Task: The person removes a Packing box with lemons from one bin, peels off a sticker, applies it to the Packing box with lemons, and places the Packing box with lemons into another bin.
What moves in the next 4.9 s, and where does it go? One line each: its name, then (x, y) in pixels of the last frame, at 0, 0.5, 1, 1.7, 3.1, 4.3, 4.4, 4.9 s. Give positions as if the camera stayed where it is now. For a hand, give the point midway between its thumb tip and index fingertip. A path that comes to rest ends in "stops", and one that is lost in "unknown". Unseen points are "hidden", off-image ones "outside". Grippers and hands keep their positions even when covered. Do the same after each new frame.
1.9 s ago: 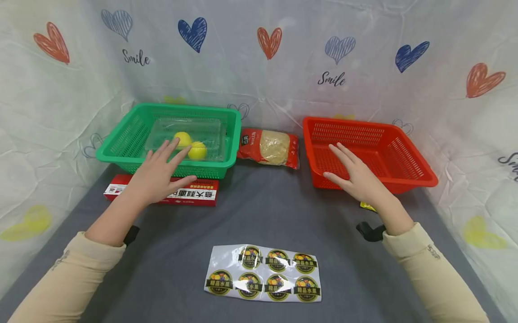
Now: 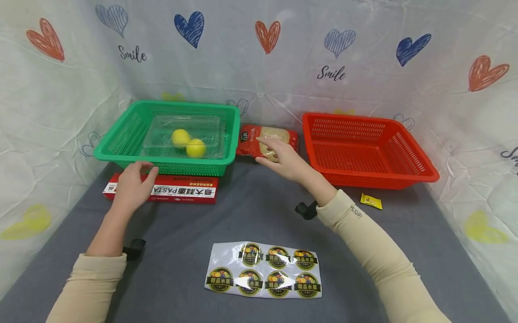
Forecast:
left hand: (151, 166) (146, 163) (147, 159) (153, 156) stops
right hand: (255, 149) (238, 150) (227, 149) (209, 144) (204, 133) stops

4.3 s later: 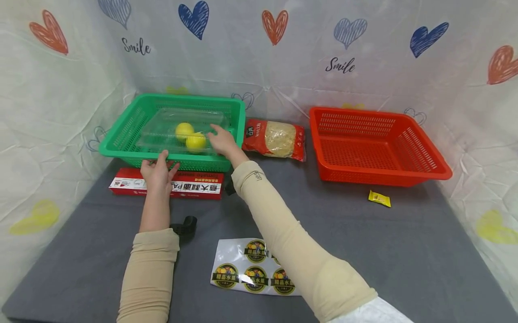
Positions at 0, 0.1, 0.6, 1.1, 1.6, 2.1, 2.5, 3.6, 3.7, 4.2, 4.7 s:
clear plastic box with lemons: (182, 132) (182, 132) (183, 133) (186, 131) (188, 126) (190, 120) (192, 114) (236, 126) (241, 128) (267, 145) (280, 164)
right hand: (207, 127) (207, 127) (209, 125) (210, 123) (214, 120) (220, 114) (230, 110) (282, 125) (288, 128) (313, 148) (327, 170)

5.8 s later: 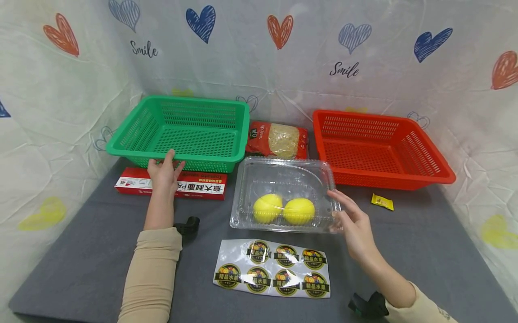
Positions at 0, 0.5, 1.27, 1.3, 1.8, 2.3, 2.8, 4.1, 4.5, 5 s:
clear plastic box with lemons: (286, 195) (281, 197) (277, 192) stops
left hand: (167, 151) (167, 150) (166, 151) (166, 151) (166, 151) (167, 151) (167, 152) (220, 217) (233, 239) (242, 253)
right hand: (331, 203) (323, 205) (317, 200) (317, 200) (316, 197) (314, 197) (318, 196) (296, 227) (280, 236) (267, 243)

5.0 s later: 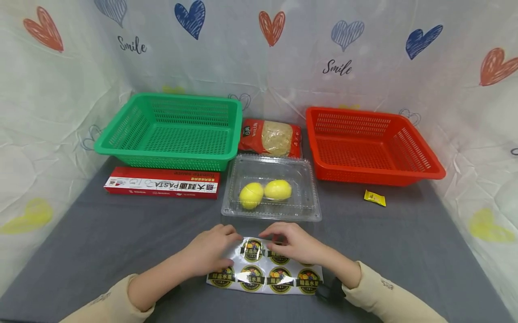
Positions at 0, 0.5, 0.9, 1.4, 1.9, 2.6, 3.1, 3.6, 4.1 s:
round black and gold sticker: (253, 249) (253, 249) (253, 249) (251, 246) (251, 246) (251, 246) (252, 247) (257, 248) (265, 243)
left hand: (236, 253) (237, 254) (238, 255) (238, 251) (239, 249) (238, 249) (237, 250) (237, 248) (253, 240)

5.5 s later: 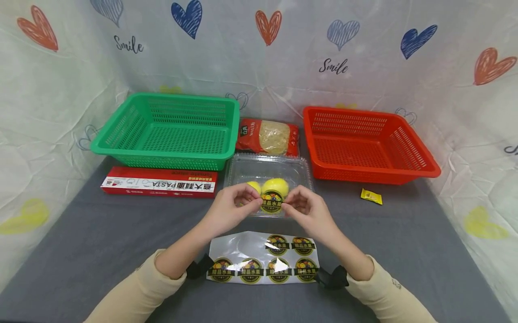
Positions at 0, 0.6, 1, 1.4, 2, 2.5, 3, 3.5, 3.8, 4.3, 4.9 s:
round black and gold sticker: (272, 203) (271, 179) stops
left hand: (260, 202) (260, 178) (261, 176) (260, 178) (260, 180) (256, 178) (256, 178) (253, 178) (245, 177) (237, 174) (234, 171)
right hand: (281, 205) (280, 181) (278, 178) (276, 179) (276, 181) (278, 180) (279, 177) (294, 175) (311, 172) (340, 171) (371, 170)

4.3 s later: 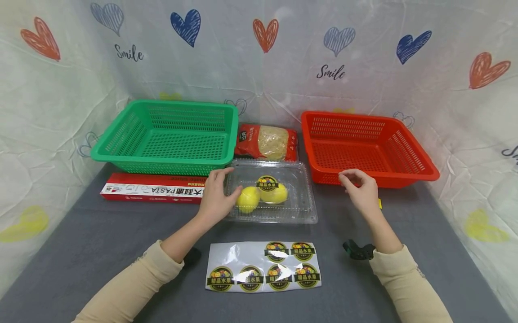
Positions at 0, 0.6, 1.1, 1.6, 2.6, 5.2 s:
clear plastic box with lemons: (268, 190) (269, 190) (269, 190) (269, 190) (271, 201) (339, 149)
round black and gold sticker: (267, 184) (267, 184) (267, 184) (267, 184) (269, 192) (335, 137)
left hand: (236, 179) (233, 175) (232, 173) (232, 174) (234, 180) (294, 126)
right hand: (338, 175) (369, 174) (382, 176) (392, 170) (393, 172) unknown

